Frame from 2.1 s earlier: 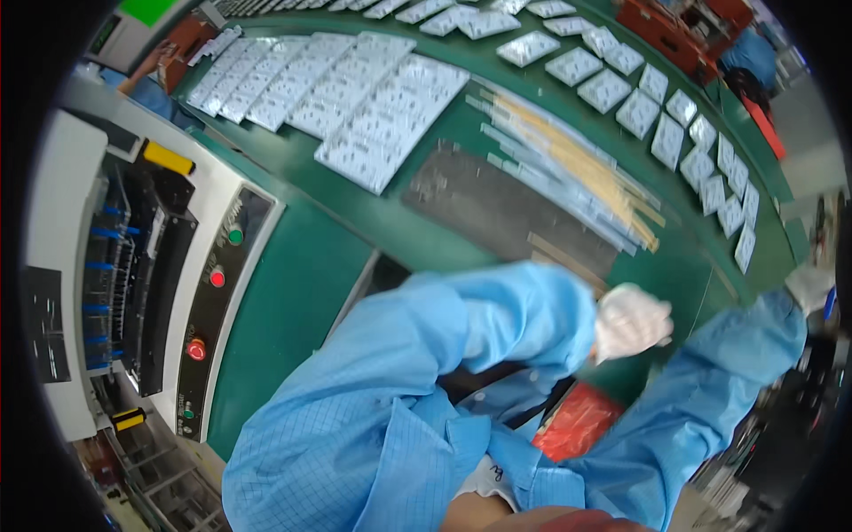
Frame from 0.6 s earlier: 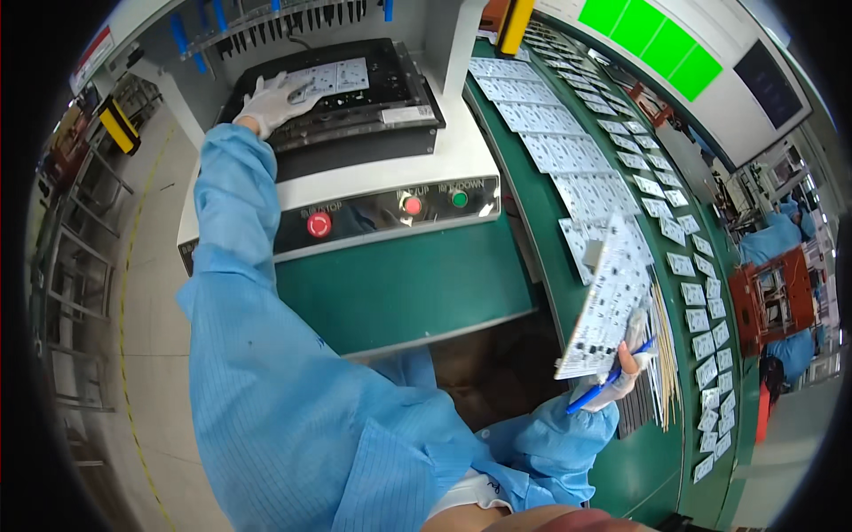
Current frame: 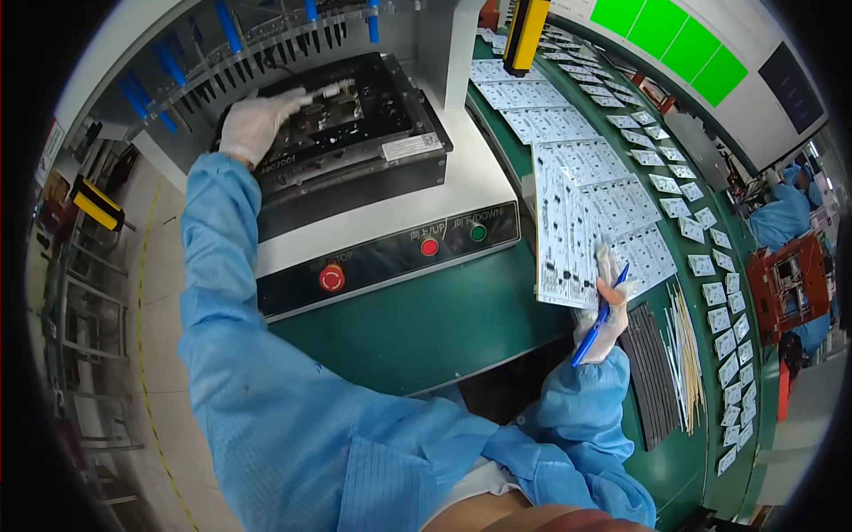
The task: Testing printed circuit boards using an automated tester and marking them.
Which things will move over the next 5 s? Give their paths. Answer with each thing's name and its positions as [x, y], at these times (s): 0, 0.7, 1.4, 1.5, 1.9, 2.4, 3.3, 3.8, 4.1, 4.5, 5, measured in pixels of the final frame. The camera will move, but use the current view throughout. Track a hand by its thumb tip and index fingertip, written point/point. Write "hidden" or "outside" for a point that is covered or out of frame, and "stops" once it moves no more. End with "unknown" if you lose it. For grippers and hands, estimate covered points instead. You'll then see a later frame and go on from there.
four-board circuit panel: [309, 97] [371, 346] [381, 345] [381, 345] [381, 345] [381, 345] [418, 306] [675, 422] [683, 441] [682, 456] [668, 438]
four-board circuit panel: [570, 229] [297, 119] [300, 122] [301, 127] [299, 124] [305, 120] hidden hidden hidden hidden hidden
blue marker pen: [600, 317] [337, 148] [322, 122] [309, 147] [315, 130] [487, 306] [464, 386] [641, 503] outside [628, 516] [659, 531]
left hand: [295, 110]/[302, 93] [407, 363]/[394, 340] [239, 291]/[236, 270] [235, 298]/[234, 276] [242, 293]/[241, 272] [230, 321]/[222, 308] [278, 350]/[266, 309] [629, 444]/[657, 395] [685, 396]/[703, 394] [683, 415]/[703, 411] [665, 392]/[685, 387]
right hand: [596, 291]/[602, 266] [329, 132]/[335, 106] [295, 114]/[306, 106] [283, 138]/[299, 126] [291, 113]/[308, 110] [484, 262]/[492, 254] [460, 336]/[451, 315] [672, 486]/[689, 446] outside [649, 492]/[645, 501] [685, 513]/[672, 515]

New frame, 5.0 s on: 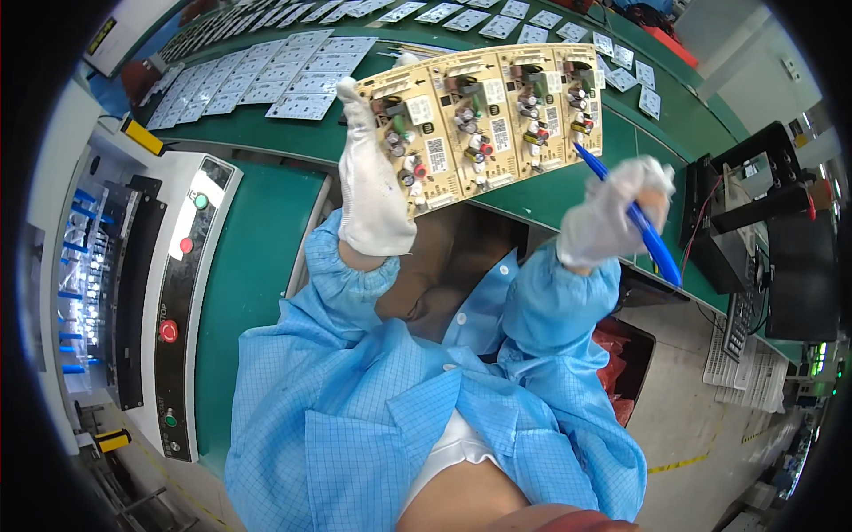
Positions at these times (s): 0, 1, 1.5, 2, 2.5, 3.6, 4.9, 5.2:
four-board circuit panel: [482, 122] [456, 92] [473, 98] [466, 89] [461, 116] [342, 46] [442, 102] [453, 110]
blue marker pen: [630, 213] [570, 120] [582, 112] [585, 120] [576, 151] [514, 180] [507, 115] [519, 123]
thin tan board edge strip: hidden hidden hidden hidden [462, 103] [457, 133] hidden hidden
left hand: [336, 98]/[404, 71] [364, 44]/[363, 25] [409, 46]/[410, 38] [375, 31]/[387, 30] [379, 87]/[379, 52] [281, 75]/[303, 64] [428, 71]/[416, 73] [447, 84]/[451, 81]
right hand: [630, 161]/[619, 181] [544, 87]/[552, 79] [555, 81]/[554, 83] [571, 91]/[570, 81] [545, 123]/[571, 100] [511, 145]/[510, 140] [486, 99]/[505, 94] [498, 98]/[514, 94]

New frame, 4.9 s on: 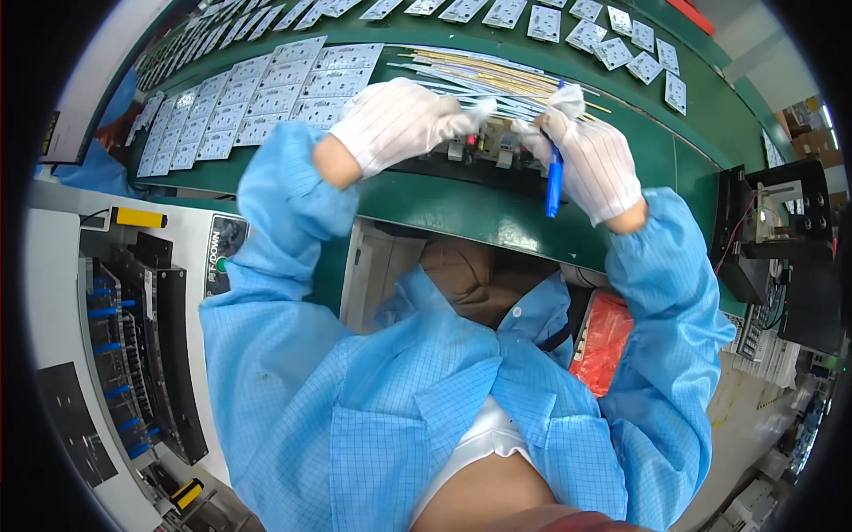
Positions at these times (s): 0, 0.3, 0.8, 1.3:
four-board circuit panel: [479, 141] [488, 141] [493, 123] [356, 111]
blue marker pen: [555, 160] [565, 163] [575, 99] [709, 109]
two-board circuit panel half: hidden hidden [545, 129] [689, 109]
left hand: [462, 111]/[445, 108] [481, 114]/[482, 102] [438, 88]/[438, 74] [294, 84]/[327, 36]
right hand: [531, 139]/[552, 133] [542, 132]/[559, 126] [556, 80]/[560, 73] [703, 87]/[708, 96]

